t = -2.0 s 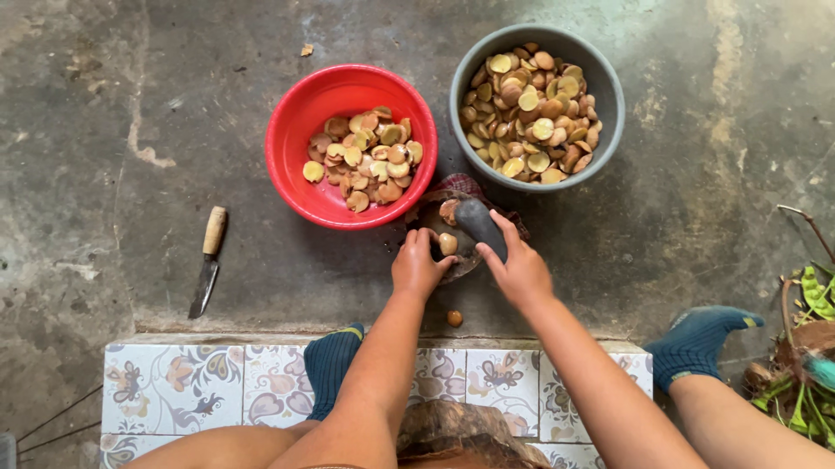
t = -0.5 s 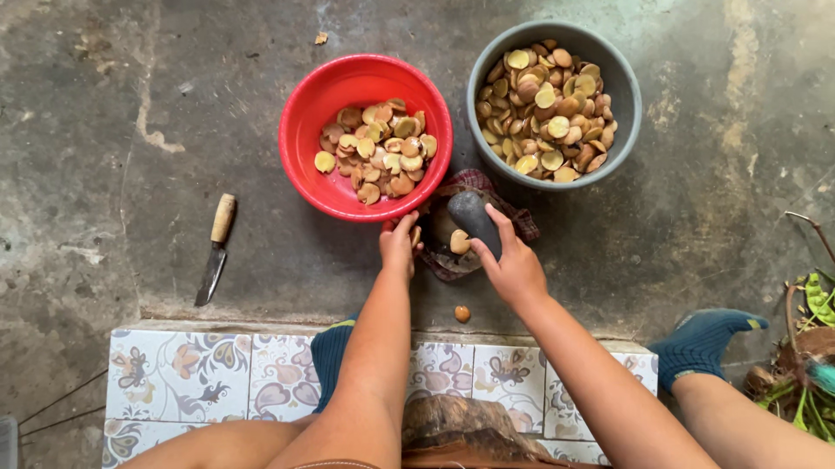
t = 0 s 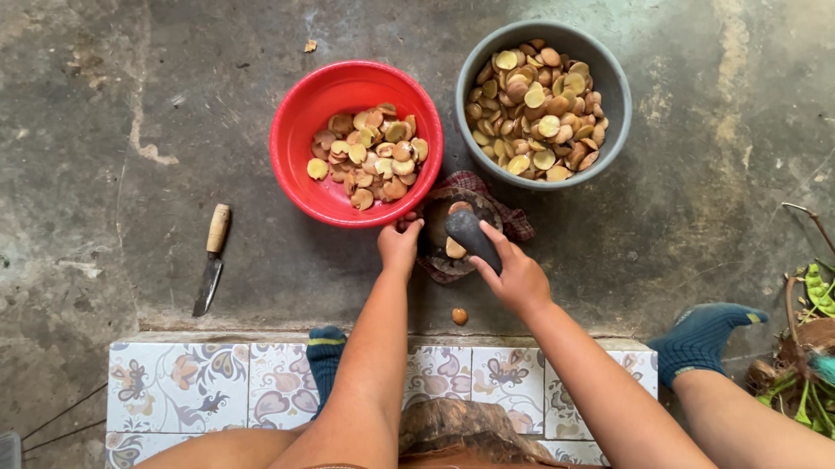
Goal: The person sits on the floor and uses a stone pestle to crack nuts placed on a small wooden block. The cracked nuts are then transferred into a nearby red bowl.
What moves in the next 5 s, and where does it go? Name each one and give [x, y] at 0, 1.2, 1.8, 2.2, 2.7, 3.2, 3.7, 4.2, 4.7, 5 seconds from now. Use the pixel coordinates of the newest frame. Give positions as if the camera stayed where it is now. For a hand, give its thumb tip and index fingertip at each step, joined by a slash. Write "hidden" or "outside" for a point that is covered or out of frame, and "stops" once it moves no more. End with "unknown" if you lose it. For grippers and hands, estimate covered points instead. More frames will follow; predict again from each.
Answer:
dark stone pestle: [472, 237] [498, 238] [499, 237] [468, 228] [469, 225] [456, 228] [465, 237] [461, 230] [457, 226] [470, 238]
left hand: [420, 219]/[413, 218] [446, 215]/[438, 206] [460, 310]/[471, 301] [453, 315]/[458, 308] [441, 269]/[444, 268] [418, 244]/[414, 238] [419, 239]/[419, 230] [422, 232]/[420, 226] [427, 236]/[422, 227] [440, 249]/[437, 231]
right hand: [474, 260]/[486, 222] [496, 255]/[511, 224] [496, 254]/[513, 223] [467, 254]/[486, 214] [468, 253]/[484, 213] [457, 249]/[471, 211] [468, 264]/[479, 224] [462, 254]/[477, 216] [456, 249]/[470, 213] [471, 255]/[482, 225]

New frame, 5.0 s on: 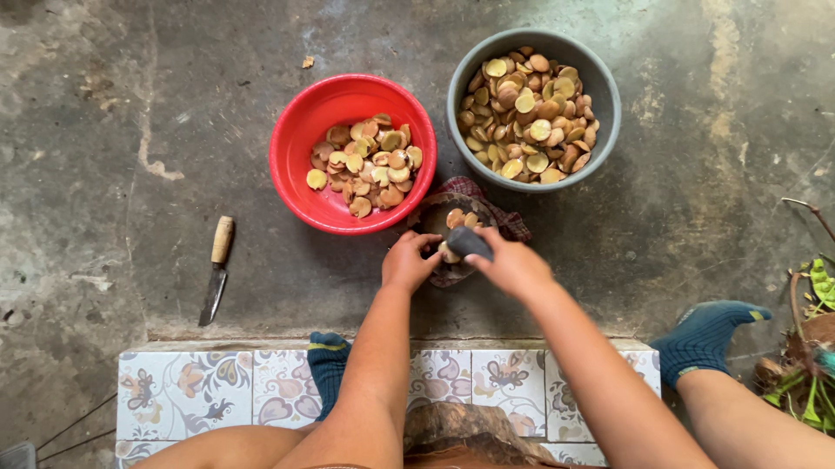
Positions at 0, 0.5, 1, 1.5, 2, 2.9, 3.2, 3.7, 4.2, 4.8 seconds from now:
dark stone pestle: [468, 244] [492, 248] [489, 249] [447, 225] [460, 228] [460, 241] [453, 262] [494, 257] stops
pale nut half: [447, 251] [460, 238] [476, 231] stops
small orange-brown nut: hidden hidden [446, 239] [444, 253] [444, 253] [444, 253] [446, 255] [449, 257] [464, 234] hidden
left hand: [440, 255]/[437, 238] [456, 246]/[446, 239] [448, 248]/[442, 221] [442, 267]/[412, 234] [441, 270]/[412, 235] [439, 271]/[412, 235] [434, 269]/[413, 232] [451, 263]/[441, 255] [481, 247]/[469, 232] [480, 243]/[465, 224]
right hand: [469, 261]/[479, 231] [490, 265]/[503, 238] [490, 265]/[501, 235] [451, 254]/[465, 213] [464, 254]/[480, 217] [462, 259]/[473, 227] [452, 283]/[462, 247] [494, 272]/[502, 247] stops

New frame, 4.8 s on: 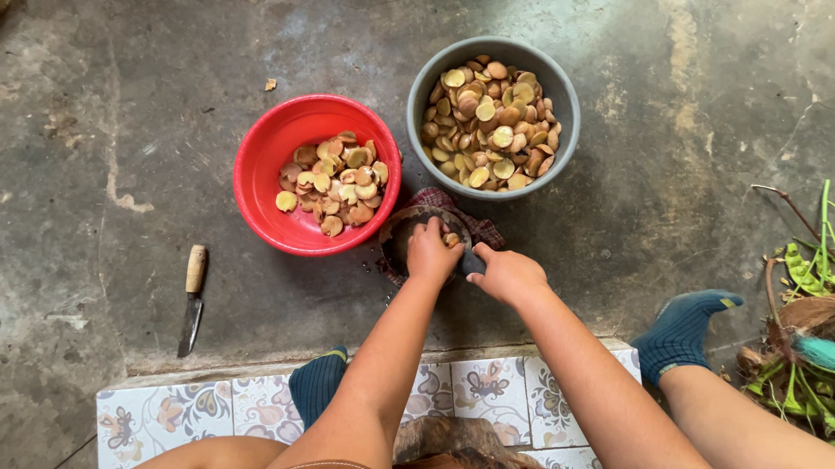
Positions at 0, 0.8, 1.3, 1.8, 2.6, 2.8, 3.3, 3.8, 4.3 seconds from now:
dark stone pestle: [471, 263] [467, 269] [450, 247] hidden hidden hidden hidden [448, 249] [450, 249]
left hand: [460, 248]/[444, 230] [354, 155]/[354, 157] [454, 173]/[460, 164] [498, 218]/[472, 178] [500, 214]/[493, 185] [497, 212]/[493, 188] [501, 204]/[506, 179] [471, 147]/[451, 135] [440, 250]/[430, 241]
right hand: [470, 279]/[478, 253] [467, 283]/[474, 255] [449, 272]/[458, 249] [456, 268]/[461, 271] [458, 265]/[463, 272] [457, 263]/[462, 268] [459, 266]/[461, 268] [450, 271]/[457, 237] [447, 266]/[459, 233]

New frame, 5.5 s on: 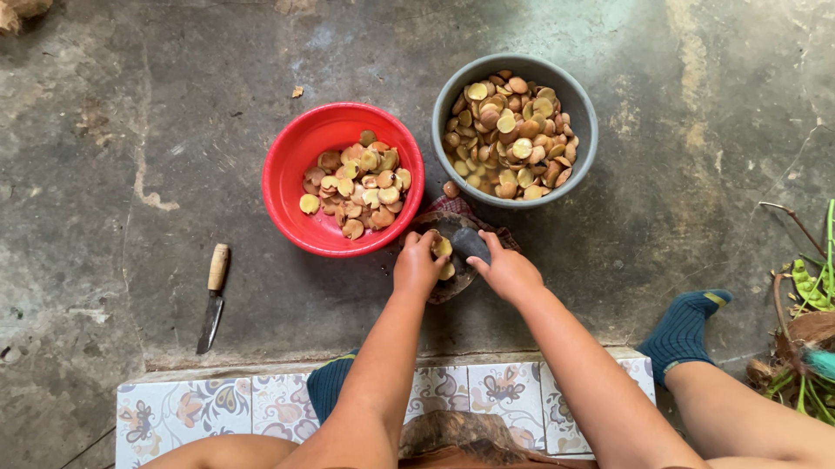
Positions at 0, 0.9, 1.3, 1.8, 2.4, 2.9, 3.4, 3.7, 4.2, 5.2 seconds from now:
dark stone pestle: [471, 246] [474, 221] [472, 215] [469, 221] [456, 240] [472, 252] [471, 243] [474, 234] [470, 239] [491, 238]
left hand: [447, 259]/[438, 239] [453, 255]/[441, 234] [453, 255]/[443, 239] [450, 252]/[439, 240] [443, 249]/[424, 235] [442, 249]/[419, 229] [436, 248]/[426, 230] [439, 249]/[425, 238] [438, 249]/[428, 245] [463, 260]/[459, 237]
right hand: [470, 261]/[484, 232] [472, 246]/[491, 208] [470, 244]/[487, 207] [468, 247]/[484, 211] [460, 262]/[466, 228] [474, 275]/[481, 239] [473, 266]/[482, 230] [476, 253]/[490, 218] [473, 259]/[486, 224] [490, 256]/[507, 226]

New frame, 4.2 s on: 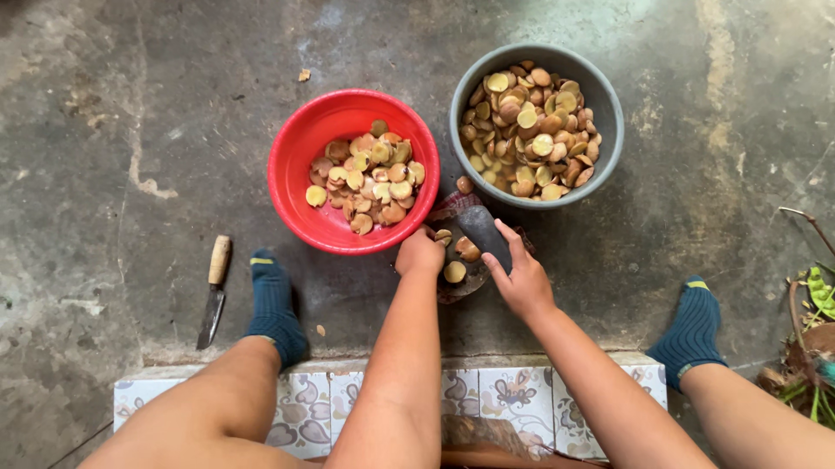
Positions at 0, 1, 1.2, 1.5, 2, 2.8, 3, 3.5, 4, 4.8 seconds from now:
dark stone pestle: [484, 236] [502, 234] [501, 241] [501, 238] [503, 239] [473, 235] [481, 225] [486, 222] [487, 217] [478, 232]
round brown nut: [467, 249] [474, 245] [474, 248] [475, 223] hidden hidden hidden hidden hidden hidden
pale nut half: [444, 237] [445, 231] [447, 231] [449, 231] [453, 231] [467, 234] [471, 235] [471, 235] [471, 235] [463, 241]
left hand: [444, 243]/[433, 239] [471, 256]/[467, 231] [473, 254]/[461, 241] [477, 228]/[463, 225] [459, 246]/[445, 226] [461, 244]/[452, 230] [463, 241]/[453, 235] [463, 242]/[454, 234] [460, 242]/[450, 231] [466, 251]/[452, 222]
right hand: [487, 256]/[501, 221] [501, 253]/[518, 222] [499, 257]/[516, 227] [499, 254]/[516, 223] [500, 252]/[519, 223] [471, 254]/[486, 217] [482, 246]/[496, 209] [488, 240]/[498, 205] [489, 235]/[501, 201] [478, 245]/[492, 213]

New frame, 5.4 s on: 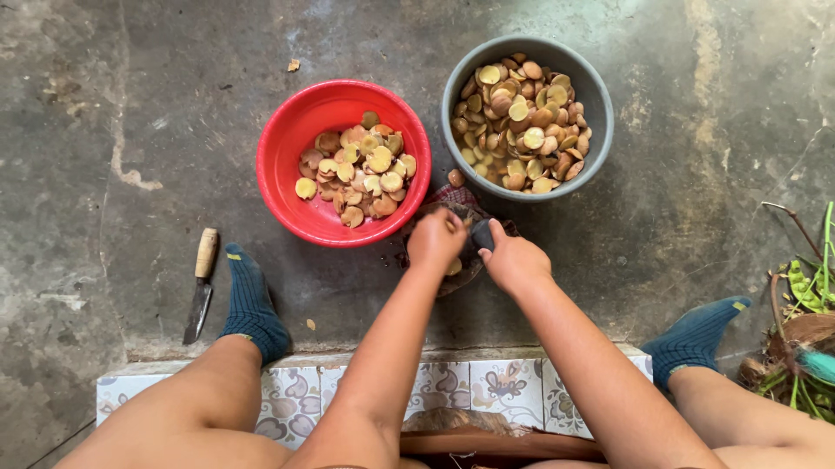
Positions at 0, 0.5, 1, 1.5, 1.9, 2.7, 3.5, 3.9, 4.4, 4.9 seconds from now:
dark stone pestle: [483, 234] [484, 236] [484, 235] [483, 235] [462, 219] [475, 210] [465, 229] [465, 232] [467, 235] [448, 235]
yellow nut half: [453, 266] [453, 266] [453, 266] [453, 266] [453, 266] [453, 266] [453, 266] [453, 264] [435, 235] hidden
tan nut half: hidden hidden [429, 235] [448, 232] [449, 231] [460, 231] [437, 243] hidden hidden hidden
left hand: [464, 225]/[454, 224] [441, 249]/[436, 232] [431, 234]/[416, 229] [449, 243]/[436, 223] [454, 244]/[435, 234] [454, 242]/[447, 227] [454, 247]/[439, 241] [455, 272]/[442, 258] [443, 250]/[429, 236] [445, 254]/[429, 237]
right hand: [482, 252]/[496, 219] [485, 252]/[499, 220] [485, 251]/[499, 219] [482, 250]/[498, 219] [463, 248]/[477, 211] [476, 229]/[491, 196] [464, 244]/[476, 210] [465, 250]/[475, 215] [468, 252]/[477, 219] [448, 258]/[461, 221]

